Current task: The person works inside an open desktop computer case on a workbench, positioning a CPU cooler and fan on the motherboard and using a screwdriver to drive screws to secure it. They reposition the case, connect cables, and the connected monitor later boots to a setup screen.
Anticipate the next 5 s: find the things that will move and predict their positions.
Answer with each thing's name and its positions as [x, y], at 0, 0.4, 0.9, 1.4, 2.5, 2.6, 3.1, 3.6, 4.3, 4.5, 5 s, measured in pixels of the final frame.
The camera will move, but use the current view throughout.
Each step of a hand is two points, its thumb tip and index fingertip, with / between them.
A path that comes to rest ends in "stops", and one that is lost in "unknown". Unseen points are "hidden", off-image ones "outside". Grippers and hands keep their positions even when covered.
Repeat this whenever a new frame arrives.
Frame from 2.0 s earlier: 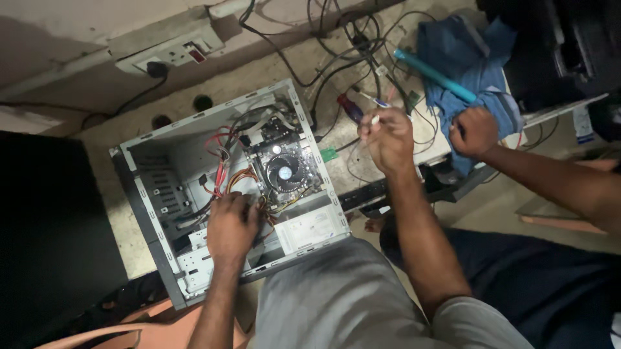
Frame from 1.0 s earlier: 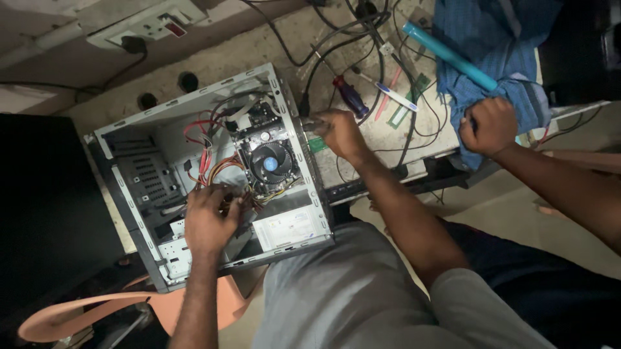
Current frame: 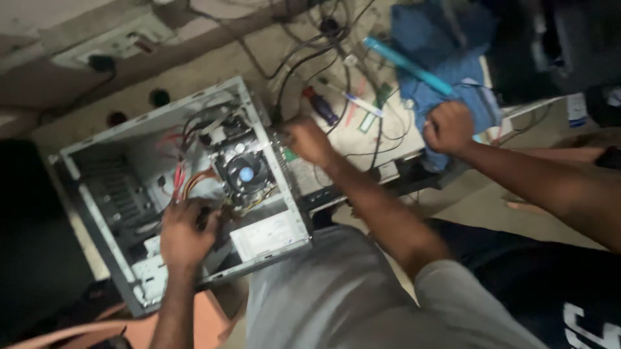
open desktop computer case: [184, 194] [184, 194] [184, 194] [184, 194] [184, 194] [184, 194] [184, 194] [184, 194] [184, 194] [184, 194] [201, 192]
black power cable: [380, 114] [380, 122] [368, 131] [363, 134] [346, 145] [346, 145] [345, 144] [343, 138] [347, 137] [349, 137] [350, 140]
bundle of colored power wires: [202, 186] [206, 184] [204, 184] [204, 186] [201, 185] [202, 185] [204, 186] [203, 189] [210, 204] stops
left hand: [216, 214]/[206, 207] [210, 211]/[204, 201] [209, 208]/[203, 198] [208, 208]/[202, 199] [204, 210]/[199, 200] [205, 211]/[200, 201] [208, 211]/[203, 201] [212, 210]/[206, 201] [203, 218]/[191, 187] [153, 233]/[112, 218] [171, 243]/[144, 221]
right hand: [283, 138]/[281, 130] [373, 170]/[381, 168] [345, 188]/[339, 183] [354, 180]/[338, 179] [321, 205]/[319, 196] [322, 206]/[319, 197] [321, 206]/[318, 195] [321, 207]/[320, 197] [328, 197]/[322, 198] stops

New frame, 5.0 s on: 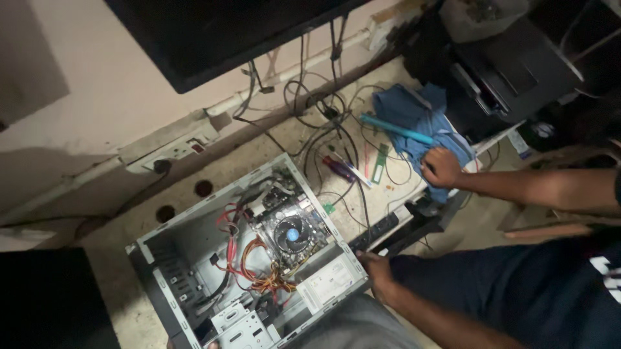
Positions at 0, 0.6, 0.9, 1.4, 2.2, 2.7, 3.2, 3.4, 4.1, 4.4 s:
open desktop computer case: [248, 264] [252, 265] [254, 261] [257, 256] [256, 254] [249, 257] stops
left hand: [214, 332]/[183, 315] [182, 339]/[185, 325] [168, 323]/[201, 302] [190, 297]/[198, 293] [197, 307]/[205, 294] [186, 309]/[182, 293] [195, 303]/[164, 310] [196, 302]/[163, 309] [195, 305]/[156, 298] [188, 300]/[175, 283]
right hand: [357, 251]/[352, 256] [359, 261]/[352, 256] [352, 235]/[347, 228] [332, 242]/[339, 215] [338, 233]/[343, 224] [330, 237]/[334, 226] [326, 242]/[328, 219] [325, 242]/[328, 218] [321, 248]/[327, 212] [318, 253]/[321, 218]

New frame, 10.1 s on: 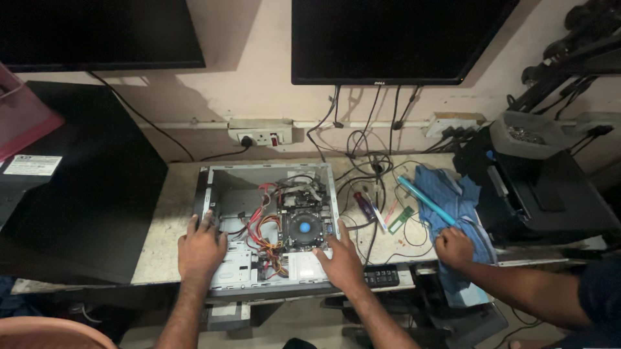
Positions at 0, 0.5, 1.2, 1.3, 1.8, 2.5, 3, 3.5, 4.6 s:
right hand: [315, 252]/[325, 238] [315, 251]/[325, 236] [315, 252]/[331, 226] [315, 251]/[331, 226] [316, 251]/[330, 228] [316, 251]/[327, 232] stops

